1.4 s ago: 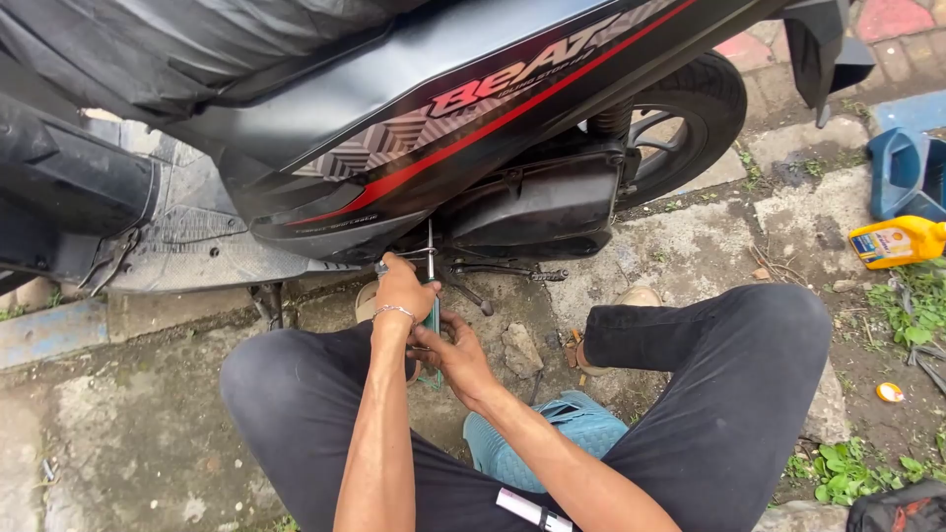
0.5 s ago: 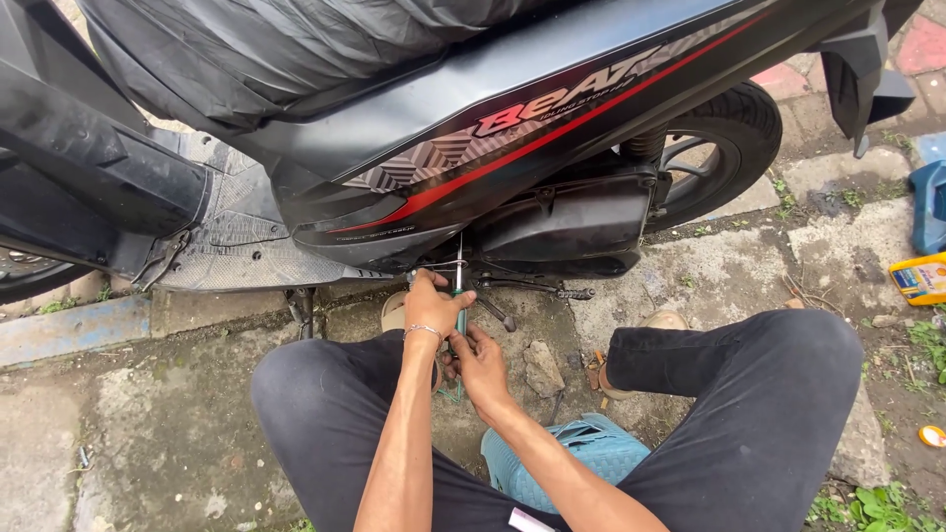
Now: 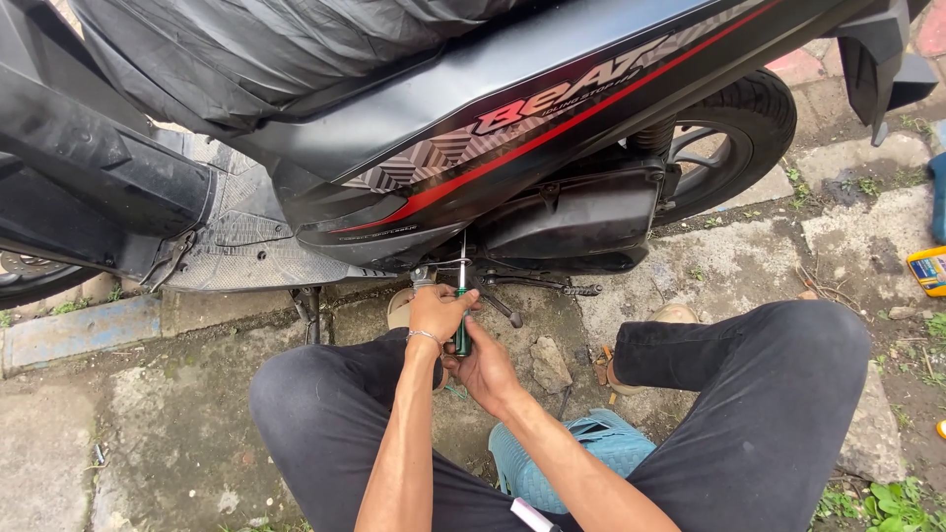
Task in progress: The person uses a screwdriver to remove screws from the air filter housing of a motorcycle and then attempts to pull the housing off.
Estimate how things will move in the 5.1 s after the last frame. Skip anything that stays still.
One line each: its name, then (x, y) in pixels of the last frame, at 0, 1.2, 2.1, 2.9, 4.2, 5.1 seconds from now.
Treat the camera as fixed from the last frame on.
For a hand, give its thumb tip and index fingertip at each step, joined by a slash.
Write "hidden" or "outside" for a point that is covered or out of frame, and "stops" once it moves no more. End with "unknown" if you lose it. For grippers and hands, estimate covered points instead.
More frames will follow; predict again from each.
left hand: (479, 294)/(463, 297) (478, 282)/(463, 283) (474, 287)/(468, 288) (480, 272)/(477, 288) (479, 285)/(467, 285) (484, 283)/(477, 290)
right hand: (467, 317)/(455, 326) (479, 301)/(475, 333) (477, 294)/(459, 323) (533, 264)/(541, 274) (480, 299)/(467, 332) (452, 303)/(463, 325)

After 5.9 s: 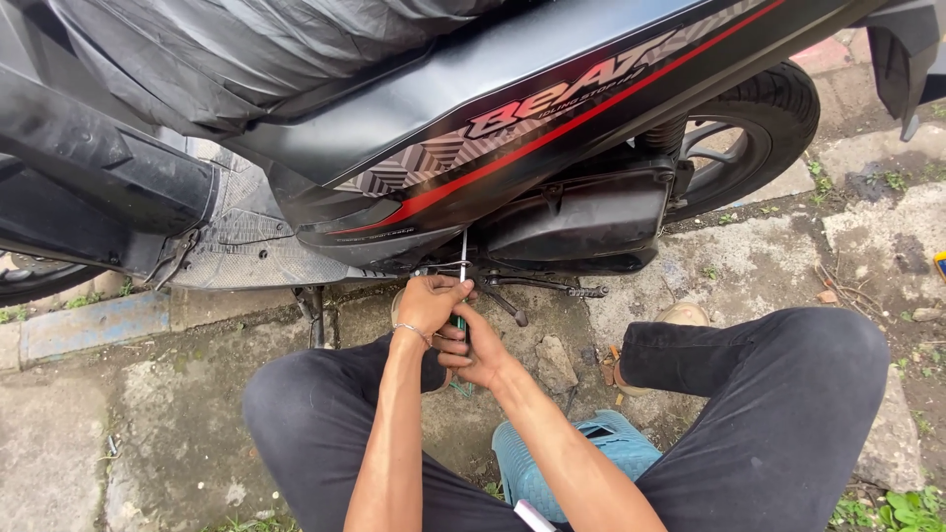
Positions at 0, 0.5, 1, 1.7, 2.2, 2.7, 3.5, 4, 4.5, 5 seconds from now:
right hand: (446, 308)/(457, 325) (449, 306)/(450, 323) (443, 308)/(446, 318) (453, 311)/(446, 334) (448, 323)/(459, 316) (453, 310)/(458, 302) (453, 324)/(438, 328) (462, 297)/(459, 327) (453, 320)/(468, 312) (455, 306)/(463, 327)

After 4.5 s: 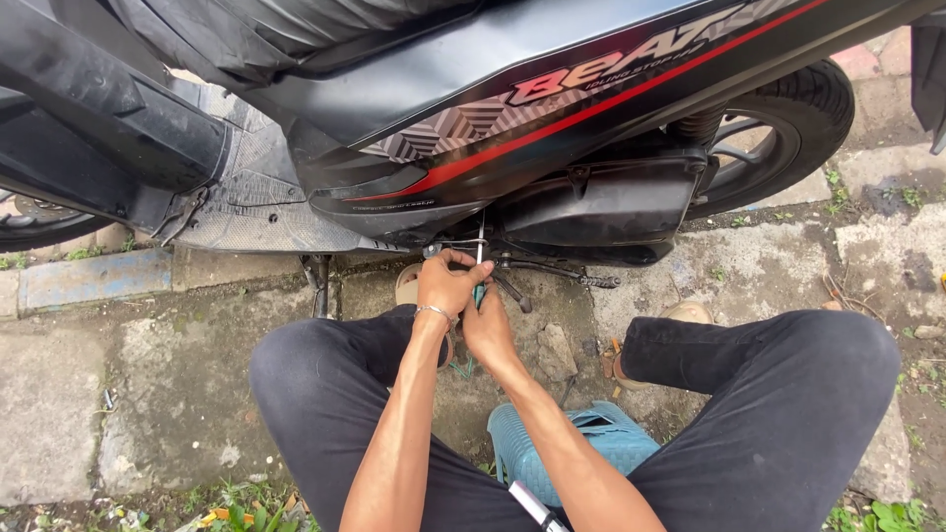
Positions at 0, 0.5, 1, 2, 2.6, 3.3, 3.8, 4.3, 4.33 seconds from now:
right hand: (469, 299)/(483, 293) (471, 286)/(477, 308) (468, 283)/(464, 302) (474, 278)/(481, 301) (467, 295)/(480, 286) (474, 294)/(483, 301) (473, 276)/(477, 297) (469, 303)/(467, 300) (468, 298)/(465, 301)

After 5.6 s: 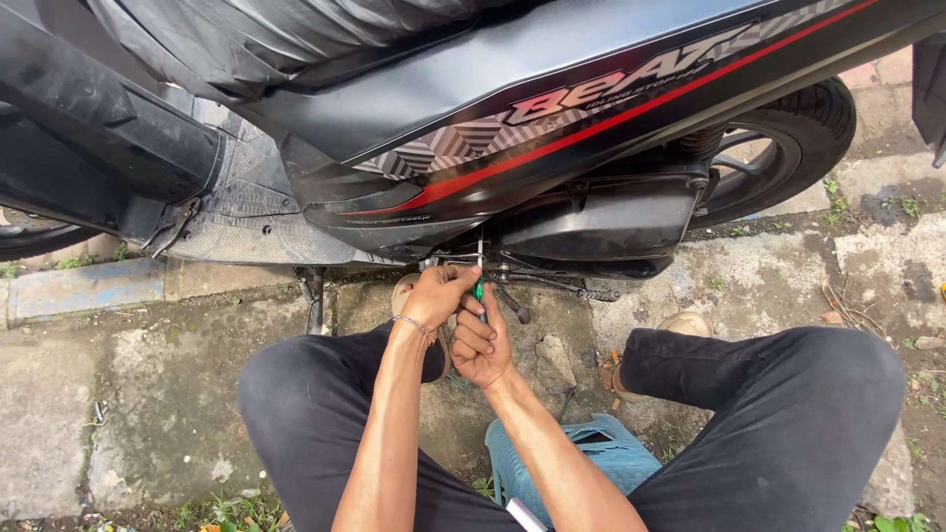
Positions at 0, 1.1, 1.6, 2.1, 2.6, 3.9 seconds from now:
left hand: (477, 269)/(478, 276) (480, 267)/(482, 302) (492, 279)/(475, 292) (488, 273)/(494, 301) (492, 269)/(478, 292) (488, 281)/(494, 306)
right hand: (487, 288)/(484, 313) (488, 286)/(483, 307) (498, 260)/(479, 267) (623, 249)/(609, 254) (618, 245)/(596, 260) (517, 308)/(509, 296)

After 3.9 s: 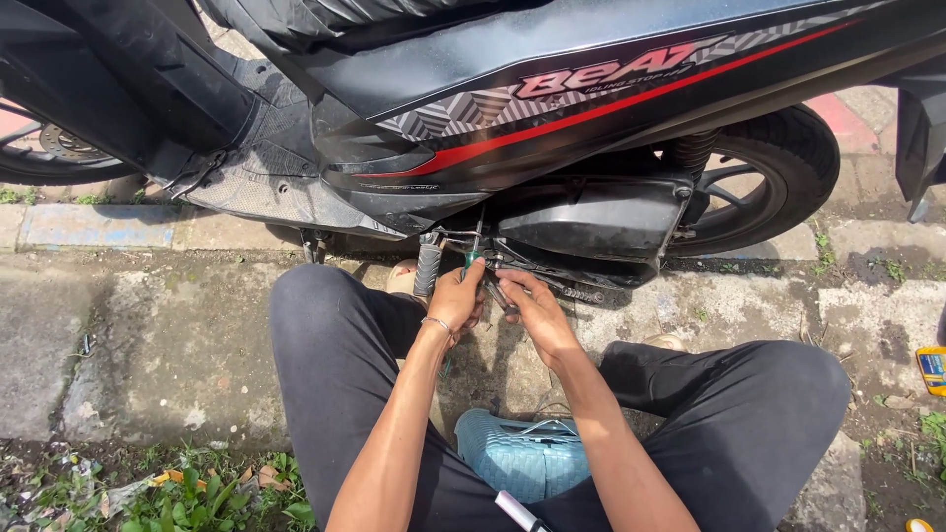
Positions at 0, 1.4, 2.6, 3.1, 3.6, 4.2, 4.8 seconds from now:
left hand: (481, 258)/(483, 284) (486, 252)/(477, 275) (620, 254)/(612, 191) (629, 259)/(641, 181) (632, 261)/(639, 187) stops
right hand: (503, 282)/(498, 273) (505, 297)/(496, 296) (456, 273)/(456, 279) (459, 257)/(450, 287) (464, 256)/(449, 278) (462, 257)/(448, 278) (469, 256)/(456, 281)

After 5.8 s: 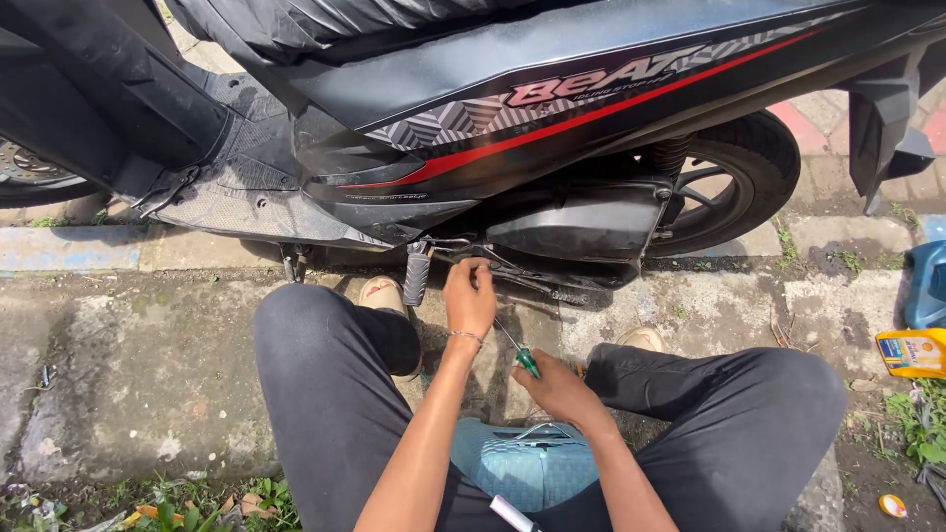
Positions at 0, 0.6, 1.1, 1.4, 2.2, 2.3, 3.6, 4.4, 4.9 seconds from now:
green-handled screwdriver: (522, 353) (555, 411) (549, 400) (549, 400) (551, 398) (551, 401) (651, 331) (658, 359) (675, 322)
left hand: (481, 269)/(486, 266) (493, 236)/(496, 233) (491, 246)/(476, 220) (490, 253)/(480, 232) (504, 265)/(474, 227) (504, 256)/(473, 223) (468, 380)/(467, 381) (483, 369)/(484, 354) (500, 386)/(506, 372)
right hand: (515, 366)/(534, 352) (552, 429)/(576, 438) (545, 417)/(559, 401) (545, 417)/(559, 398) (549, 412)/(557, 398) (550, 413)/(558, 400) (658, 356)/(658, 352) (666, 378)/(667, 369) (687, 346)/(683, 328)

